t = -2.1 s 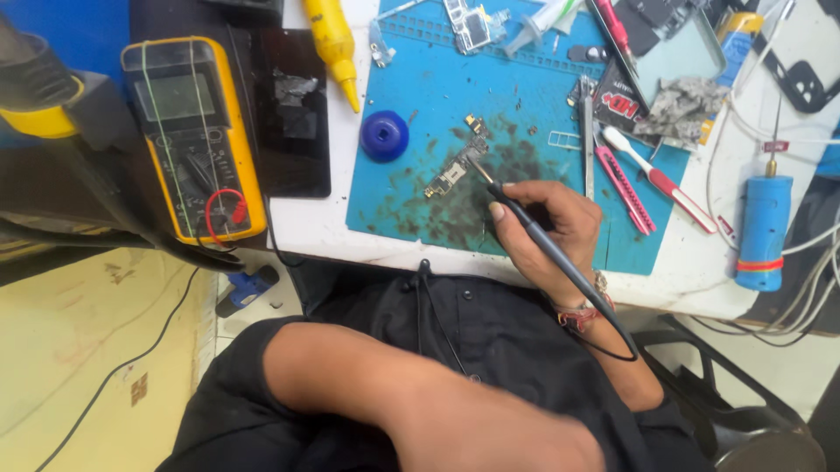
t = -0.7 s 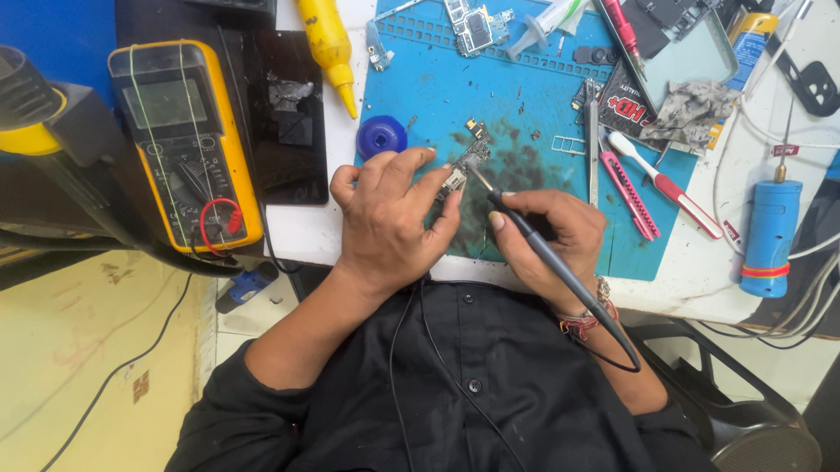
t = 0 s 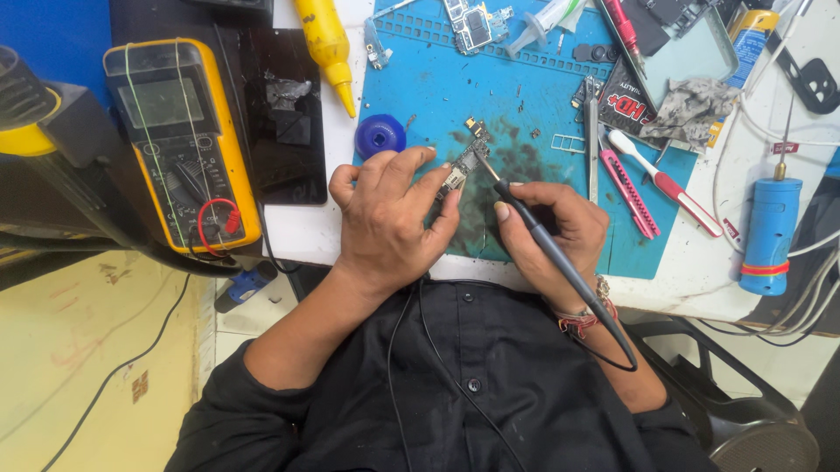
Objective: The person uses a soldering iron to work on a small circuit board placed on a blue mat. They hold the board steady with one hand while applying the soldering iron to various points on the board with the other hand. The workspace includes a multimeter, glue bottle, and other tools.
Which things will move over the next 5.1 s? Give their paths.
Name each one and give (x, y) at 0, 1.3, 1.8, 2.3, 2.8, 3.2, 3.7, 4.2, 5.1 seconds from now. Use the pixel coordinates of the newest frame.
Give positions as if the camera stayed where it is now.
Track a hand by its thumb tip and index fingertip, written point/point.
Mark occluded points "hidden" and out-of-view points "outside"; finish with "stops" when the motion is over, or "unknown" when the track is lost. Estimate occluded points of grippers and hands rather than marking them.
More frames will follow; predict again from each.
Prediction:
dark grey soldering iron: (545, 241) (539, 247) (541, 247) (542, 247) (543, 248) (555, 246) (555, 246) (548, 249) (537, 259)
left hand: (454, 197)/(445, 170) (454, 198)/(445, 172) (453, 197)/(444, 170) (453, 198)/(444, 171) (452, 197)/(446, 168) (442, 198)/(446, 158) (440, 200)/(451, 161) (435, 192)/(446, 166) (448, 196)/(446, 171)
right hand: (503, 204)/(516, 189) (495, 216)/(506, 201) (498, 214)/(507, 199) (499, 214)/(510, 199) (500, 214)/(511, 199) (511, 208)/(523, 195) (513, 211)/(527, 196) (510, 219)/(518, 206) (497, 227)/(508, 214)

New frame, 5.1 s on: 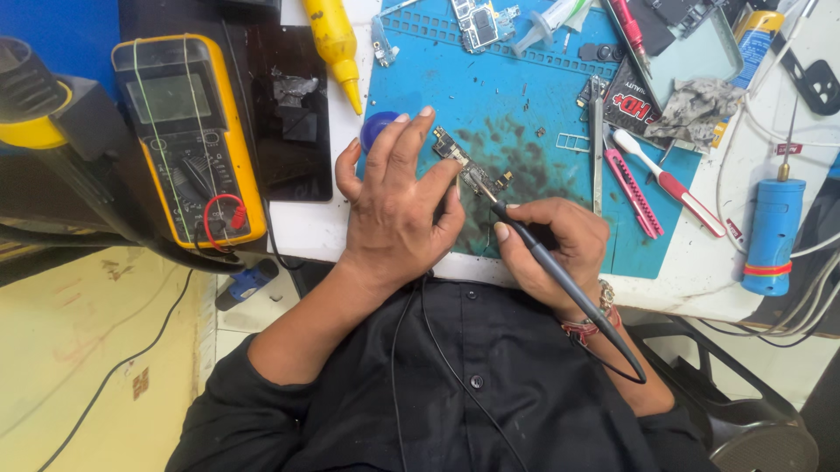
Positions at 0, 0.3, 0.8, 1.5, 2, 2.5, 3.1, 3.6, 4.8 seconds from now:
left hand: (455, 192)/(453, 167) (456, 190)/(454, 166) (453, 135)/(447, 88) (448, 157)/(446, 123) (449, 188)/(457, 160) (447, 188)/(455, 159) (448, 189)/(456, 161) (447, 189)/(455, 162) (446, 189)/(445, 153)
right hand: (504, 224)/(515, 211) (501, 225)/(514, 211) (508, 220)/(518, 206) (511, 215)/(522, 201) (507, 210)/(519, 199) (506, 212)/(517, 200) (505, 213)/(515, 199) (502, 214)/(514, 201) (505, 204)/(512, 179)

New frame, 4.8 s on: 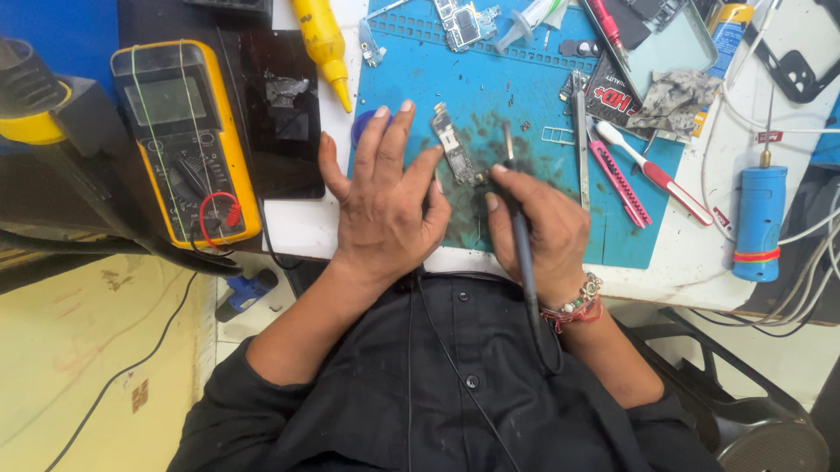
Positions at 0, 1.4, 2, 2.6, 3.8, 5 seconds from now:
left hand: (437, 185)/(434, 150) (451, 202)/(425, 163) stops
right hand: (493, 197)/(498, 172) (484, 210)/(497, 196) (481, 208)/(496, 194) (477, 213)/(491, 195) (485, 203)/(497, 188) (477, 212)/(491, 195)

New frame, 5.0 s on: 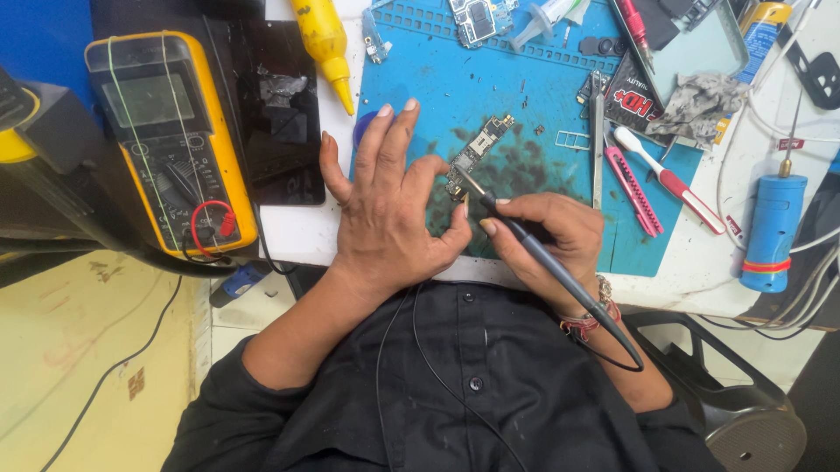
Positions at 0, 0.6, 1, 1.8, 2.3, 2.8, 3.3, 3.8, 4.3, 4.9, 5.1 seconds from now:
dark grey soldering iron: (538, 252) (537, 253) (544, 247) (545, 254) (544, 256) (552, 254) (575, 243) hidden hidden (594, 212) (583, 224)
small narrow circuit board: (475, 149) (474, 150) (474, 151) (474, 150) (474, 150) (475, 154) (479, 166) (475, 156) (474, 152) (484, 168) (482, 165)
left hand: (462, 210)/(437, 168) (461, 209)/(437, 170) (462, 209)/(437, 170) (461, 207)/(437, 169) (461, 208)/(437, 170) (464, 211)/(437, 169) (451, 208)/(438, 169) (441, 200)/(441, 157) (441, 200)/(439, 160) (439, 195)/(444, 160) (442, 194)/(442, 158)
right hand: (490, 221)/(506, 204) (491, 223)/(506, 207) (498, 218)/(512, 204) (499, 220)/(513, 208) (500, 221)/(512, 207) (508, 214)/(520, 204) (541, 202)/(546, 176) unknown

